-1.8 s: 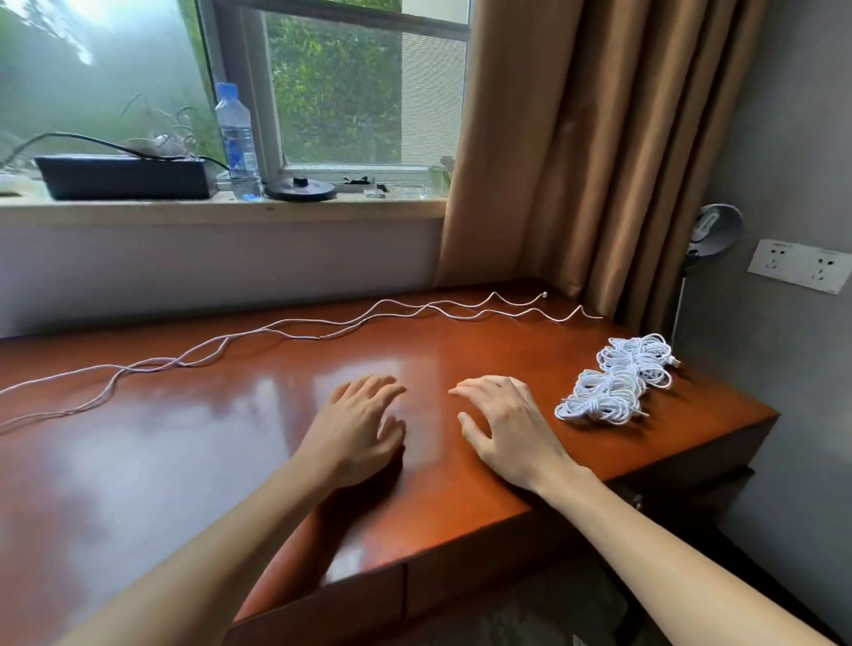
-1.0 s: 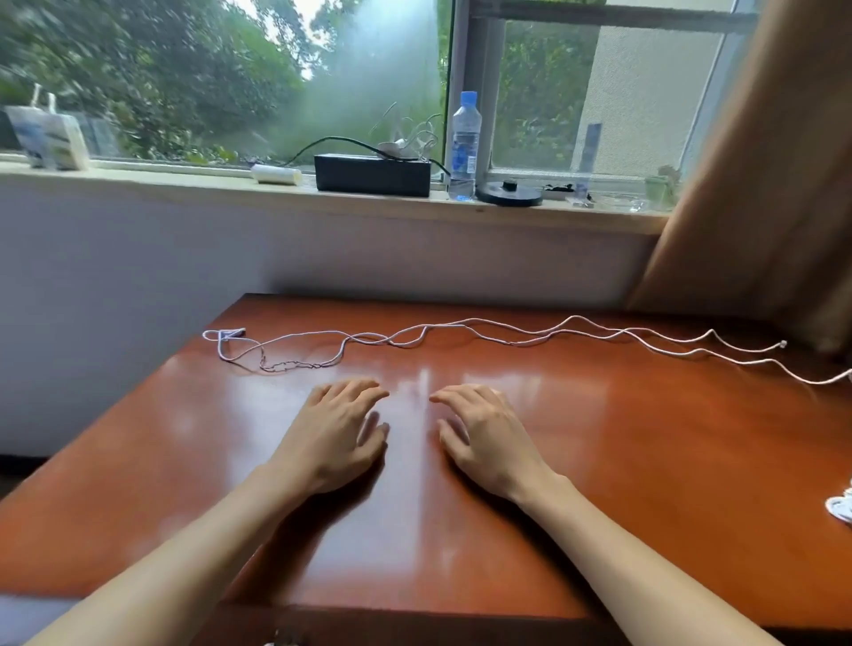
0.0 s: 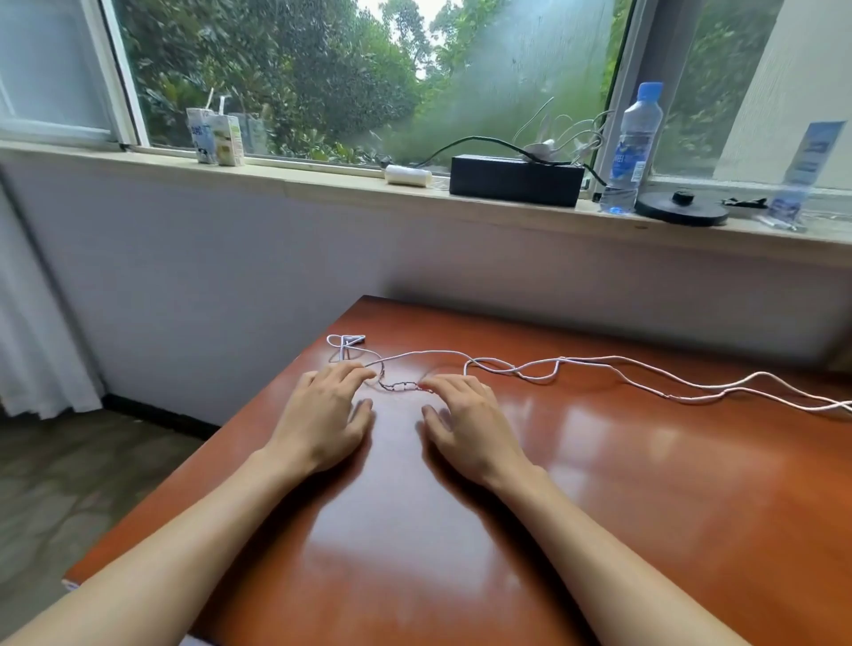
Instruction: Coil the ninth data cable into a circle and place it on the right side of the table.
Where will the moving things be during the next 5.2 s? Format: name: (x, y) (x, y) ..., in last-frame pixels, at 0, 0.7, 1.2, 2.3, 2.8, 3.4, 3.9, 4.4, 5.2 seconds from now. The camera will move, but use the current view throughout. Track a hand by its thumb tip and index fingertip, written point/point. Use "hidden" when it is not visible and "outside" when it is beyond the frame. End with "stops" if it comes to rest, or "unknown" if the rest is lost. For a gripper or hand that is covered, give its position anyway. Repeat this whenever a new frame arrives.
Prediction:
white USB data cable: (606, 358) (567, 361) (567, 359) (615, 360) (622, 354) (603, 342) (602, 333) stops
left hand: (367, 405)/(372, 379) (349, 375)/(357, 372) (348, 375)/(358, 371) (384, 396)/(382, 399) (509, 430)/(511, 433) (580, 426)/(611, 416) (602, 422)/(611, 410) (617, 426)/(615, 435) (597, 387)/(605, 410)
right hand: (429, 409)/(420, 386) (390, 376)/(380, 356) (396, 369)/(390, 370) (490, 419)/(481, 421) (543, 450)/(538, 447) (655, 437)/(643, 442) (655, 431)/(633, 408) (664, 427)/(647, 427) (662, 433)/(652, 441)

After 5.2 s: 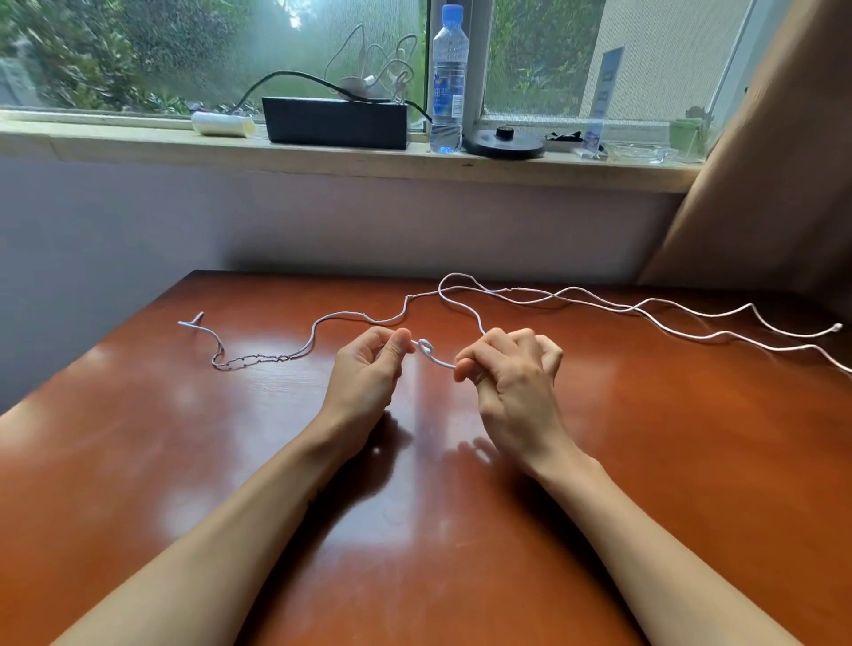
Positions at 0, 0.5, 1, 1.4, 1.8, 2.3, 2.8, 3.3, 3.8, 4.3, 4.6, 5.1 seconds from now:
white USB data cable: (459, 276) (457, 277) (458, 277) (450, 275) (447, 281) (447, 283) (445, 285) (452, 289) (470, 313) (467, 311) (466, 316) (464, 323)
left hand: (406, 330)/(414, 352) (366, 321)/(377, 341) (401, 330)/(426, 352) (370, 313)/(382, 331) (356, 323)/(360, 347) (342, 310)/(379, 337) (343, 307)/(399, 317) (399, 333)/(419, 344) (433, 384)/(418, 391) (416, 346)/(421, 414) (445, 377)/(413, 427) (398, 333)/(406, 402)
right hand: (469, 365)/(458, 374) (488, 355)/(472, 364) (492, 347)/(487, 348) (493, 354)/(492, 352) (462, 364)/(475, 364) (455, 392)/(461, 396) (418, 422)/(417, 431) (452, 388)/(447, 382) (465, 357)/(486, 357) (496, 341)/(484, 328) (493, 342)/(492, 335) (479, 366)/(478, 346)

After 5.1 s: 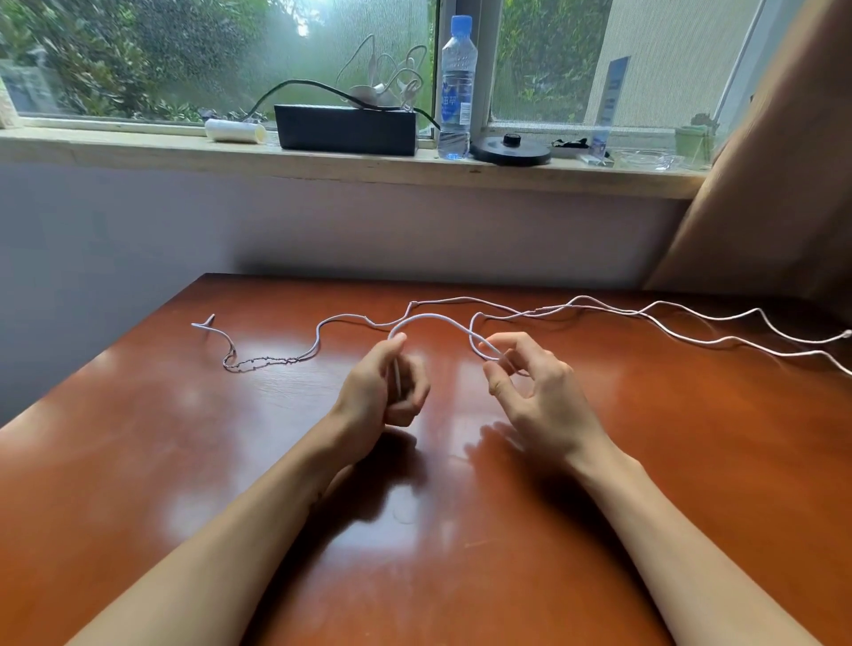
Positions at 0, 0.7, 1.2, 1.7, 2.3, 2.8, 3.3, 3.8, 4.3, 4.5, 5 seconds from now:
white USB data cable: (473, 326) (484, 350) (475, 370) (439, 389) (462, 351) (450, 351) (447, 339) (421, 352) (403, 389) (402, 398) (376, 345)
left hand: (408, 336)/(416, 403) (357, 320)/(392, 318) (346, 317)/(383, 303) (383, 314)/(400, 296) (435, 354)/(457, 379) (429, 357)/(449, 396) (410, 344)/(442, 407) (348, 325)/(364, 338) (345, 323)/(376, 311) (375, 336)/(370, 324) (391, 354)/(413, 315)
right hand: (488, 369)/(486, 350) (450, 404)/(451, 409) (409, 434)/(414, 434) (446, 391)/(455, 371) (496, 349)/(503, 319) (487, 353)/(496, 343) (492, 369)/(504, 375) (481, 388)/(484, 385) (444, 422)/(444, 425) (436, 428)/(436, 431) (465, 377)/(469, 364)

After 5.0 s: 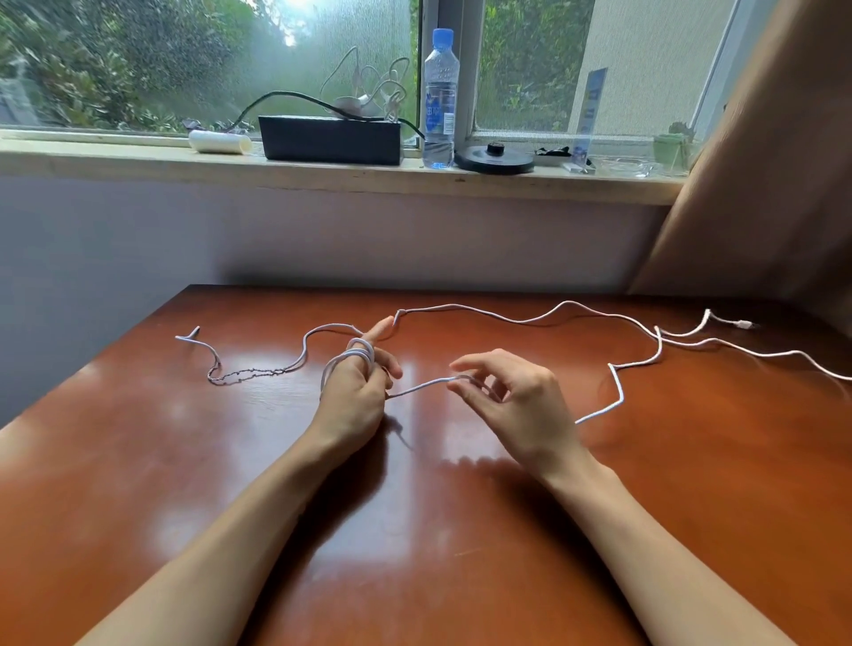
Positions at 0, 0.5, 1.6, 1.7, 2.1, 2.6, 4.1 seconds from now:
white USB data cable: (362, 354) (372, 356) (381, 380) (375, 379) (355, 367) (340, 357) (373, 359)
left hand: (378, 364)/(399, 324) (394, 378)/(408, 332) (392, 346)/(420, 400) (385, 345)/(405, 401) (360, 338)/(374, 381) (324, 324)/(370, 334) (413, 359)/(425, 356)
right hand: (452, 385)/(455, 372) (460, 369)/(459, 361) (470, 372)/(461, 365) (477, 373)/(467, 364) (478, 375)/(483, 377) (442, 413)/(442, 409) (455, 376)/(457, 363)

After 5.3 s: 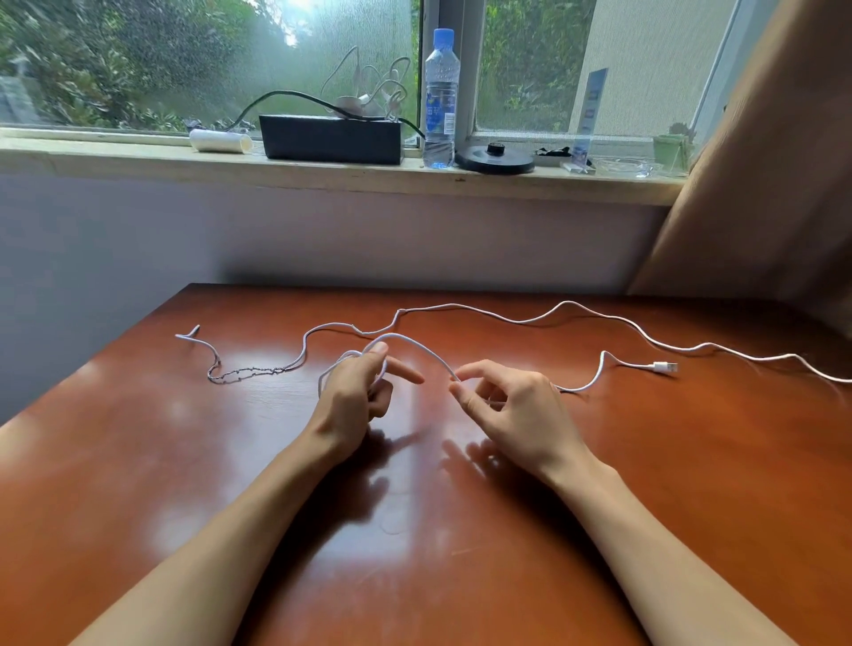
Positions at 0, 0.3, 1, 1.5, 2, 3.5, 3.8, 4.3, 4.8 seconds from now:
white USB data cable: (378, 362) (371, 370) (336, 357) (355, 372) (338, 348) (378, 364) (378, 365) (377, 375) (336, 360)
left hand: (383, 346)/(419, 384) (374, 341)/(423, 389) (341, 333)/(380, 329) (360, 331)/(368, 314) (365, 338)/(347, 303) (421, 384)/(414, 339) (415, 367)/(388, 398) (392, 343)/(398, 402) (348, 336)/(348, 367)
right hand: (451, 385)/(456, 378) (468, 378)/(457, 368) (447, 401)/(453, 402) (441, 423)/(435, 427) (449, 413)/(432, 418) (463, 367)/(470, 374) (479, 370)/(461, 357) (484, 372)/(467, 364) (456, 385)/(457, 377)

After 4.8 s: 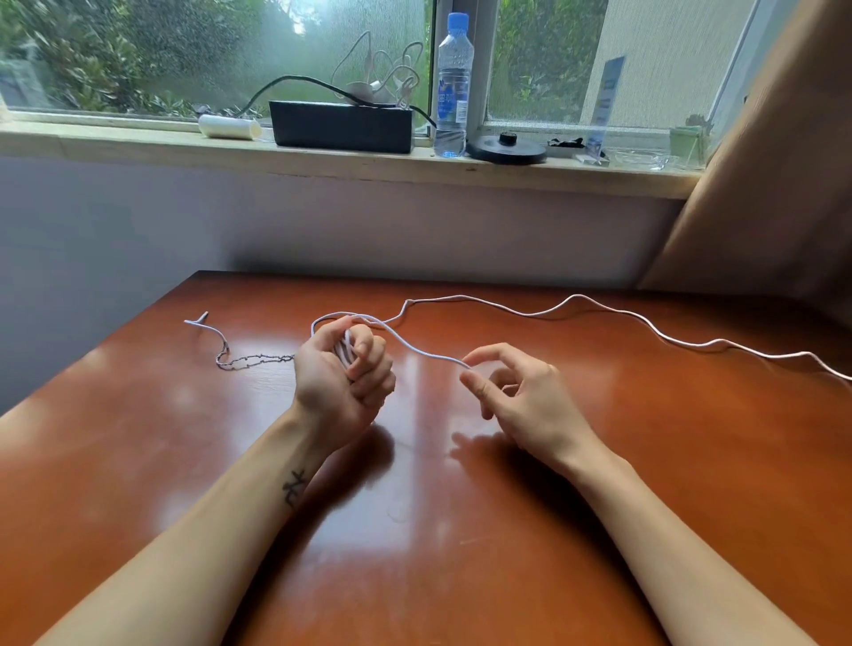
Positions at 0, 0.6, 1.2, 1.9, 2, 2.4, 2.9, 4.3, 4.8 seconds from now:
white USB data cable: (346, 348) (329, 345) (338, 337) (377, 345) (385, 347) (422, 391) (423, 408) (423, 399) (441, 401)
left hand: (357, 324)/(358, 355) (328, 311)/(358, 307) (366, 330)/(382, 321) (411, 348)/(424, 354) (415, 346)/(428, 376) (403, 327)/(467, 426) (413, 327)/(450, 459) (415, 322)/(455, 435) (428, 348)/(445, 393)
right hand: (466, 375)/(467, 367) (450, 414)/(451, 414) (449, 405)/(437, 397) (455, 374)/(479, 354) (454, 375)/(477, 350) (450, 376)/(466, 345) (444, 390)/(428, 377) (446, 378)/(446, 397) (453, 378)/(455, 392)

